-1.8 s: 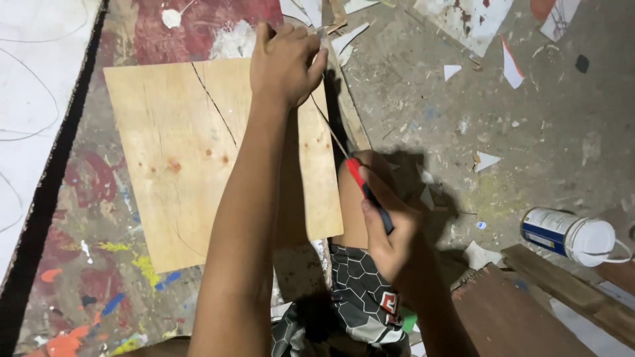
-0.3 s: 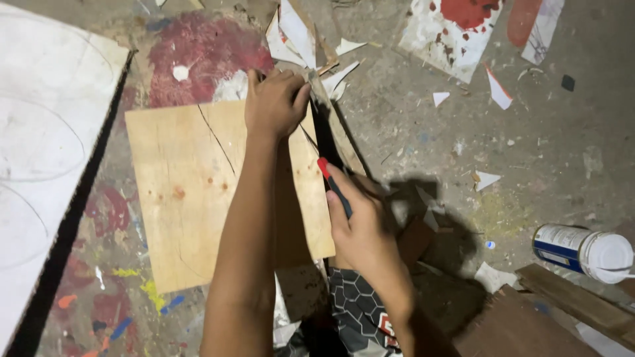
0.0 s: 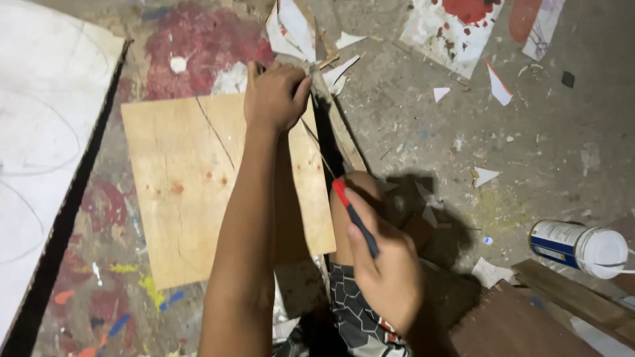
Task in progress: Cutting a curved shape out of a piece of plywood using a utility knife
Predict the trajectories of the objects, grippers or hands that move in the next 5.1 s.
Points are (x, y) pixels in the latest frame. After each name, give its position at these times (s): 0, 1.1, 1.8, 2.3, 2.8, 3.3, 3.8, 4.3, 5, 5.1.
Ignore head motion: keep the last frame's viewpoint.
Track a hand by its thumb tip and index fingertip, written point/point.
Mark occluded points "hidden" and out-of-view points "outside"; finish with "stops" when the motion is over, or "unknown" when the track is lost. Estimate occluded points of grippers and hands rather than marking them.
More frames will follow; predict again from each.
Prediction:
small saw with red and black handle: (340, 189) (379, 225) (330, 168) (337, 183) (379, 237) (365, 238) (363, 230) (346, 206) (354, 187) (351, 191)
left hand: (309, 78)/(301, 90) (303, 69)/(294, 72) (306, 71)/(295, 75) (306, 71)/(297, 73) (305, 72)/(295, 76) (307, 70)/(294, 75) (308, 72)/(297, 76) (309, 75)/(296, 79) (299, 85)/(279, 82) (297, 86)/(279, 83)
right hand: (355, 226)/(345, 190) (404, 268)/(388, 234) (344, 203)/(336, 174) (357, 216)/(341, 179) (399, 281)/(390, 244) (384, 276)/(373, 244) (382, 268)/(370, 239) (363, 241)/(354, 214) (376, 215)/(363, 192) (369, 222)/(359, 197)

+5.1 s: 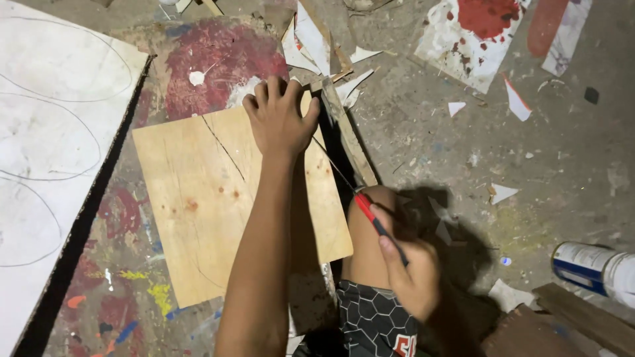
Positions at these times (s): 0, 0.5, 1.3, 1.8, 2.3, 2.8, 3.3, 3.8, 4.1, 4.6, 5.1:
small saw with red and black handle: (364, 204) (356, 208) (367, 211) (349, 183) (370, 226) (359, 203) (359, 210) (379, 233) (363, 211) (372, 231) (378, 230)
left hand: (313, 98)/(295, 95) (315, 96)/(306, 93) (310, 86)/(304, 89) (316, 87)/(306, 89) (310, 87)/(303, 89) (312, 86)/(306, 88) (317, 89)/(306, 90) (316, 86)/(304, 85) (313, 88)/(305, 89) stops
right hand: (383, 236)/(373, 211) (374, 241)/(361, 213) (389, 248)/(380, 231) (370, 220)/(361, 211) (391, 261)/(381, 230) (379, 238)/(367, 216) (375, 240)/(363, 213) (393, 264)/(382, 237) (381, 235)/(369, 206) (386, 258)/(376, 232) (396, 263)/(391, 250)

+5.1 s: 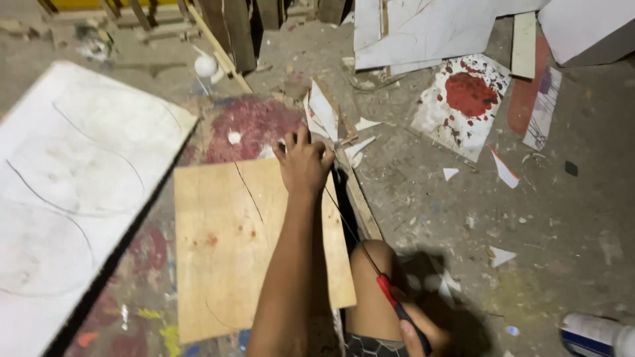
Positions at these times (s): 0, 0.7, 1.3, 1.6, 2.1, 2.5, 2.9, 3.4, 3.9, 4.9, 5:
small saw with red and black handle: (384, 284) (362, 256) (379, 285) (363, 257) (364, 257) (361, 251) (379, 279) (364, 258) (363, 258) (369, 251) (367, 250)
left hand: (331, 153)/(325, 153) (331, 152)/(323, 152) (330, 152)/(321, 153) (334, 153)/(322, 151) (325, 150)/(317, 149) (332, 148)/(322, 150) (330, 148)/(323, 148) (328, 147)/(320, 148) (281, 255)/(276, 239) (274, 281)/(273, 267) (274, 281)/(273, 267)
right hand: (401, 317)/(396, 305) (380, 287)/(373, 259) (393, 317)/(393, 322) (375, 283)/(367, 254) (381, 286)/(372, 256) (377, 284)/(379, 261) (397, 317)/(391, 315) (375, 284)/(367, 253) (370, 290)/(368, 254) (392, 275)/(378, 245) (391, 275)/(377, 245)

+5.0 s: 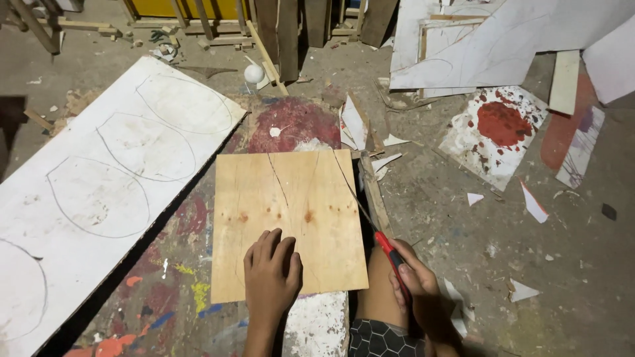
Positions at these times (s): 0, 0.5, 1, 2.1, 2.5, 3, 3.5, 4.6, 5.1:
small saw with red and black handle: (382, 242) (384, 240) (382, 243) (379, 237) (364, 214) (359, 206) (375, 239) (409, 274) (384, 240)
left hand: (295, 256)/(296, 244) (295, 255)/(296, 243) (328, 203)/(328, 193) (354, 163)/(326, 150) (357, 164)/(319, 142) (354, 161)/(322, 143) (359, 157)/(323, 144) (352, 157)/(317, 142) (352, 157)/(319, 141)
right hand: (402, 265)/(392, 240) (399, 267)/(392, 238) (392, 268)/(390, 240) (388, 272)/(384, 240) (371, 231)/(367, 209) (370, 223)/(364, 206) (389, 267)/(382, 242) (434, 318)/(422, 278) (403, 276)/(395, 256)

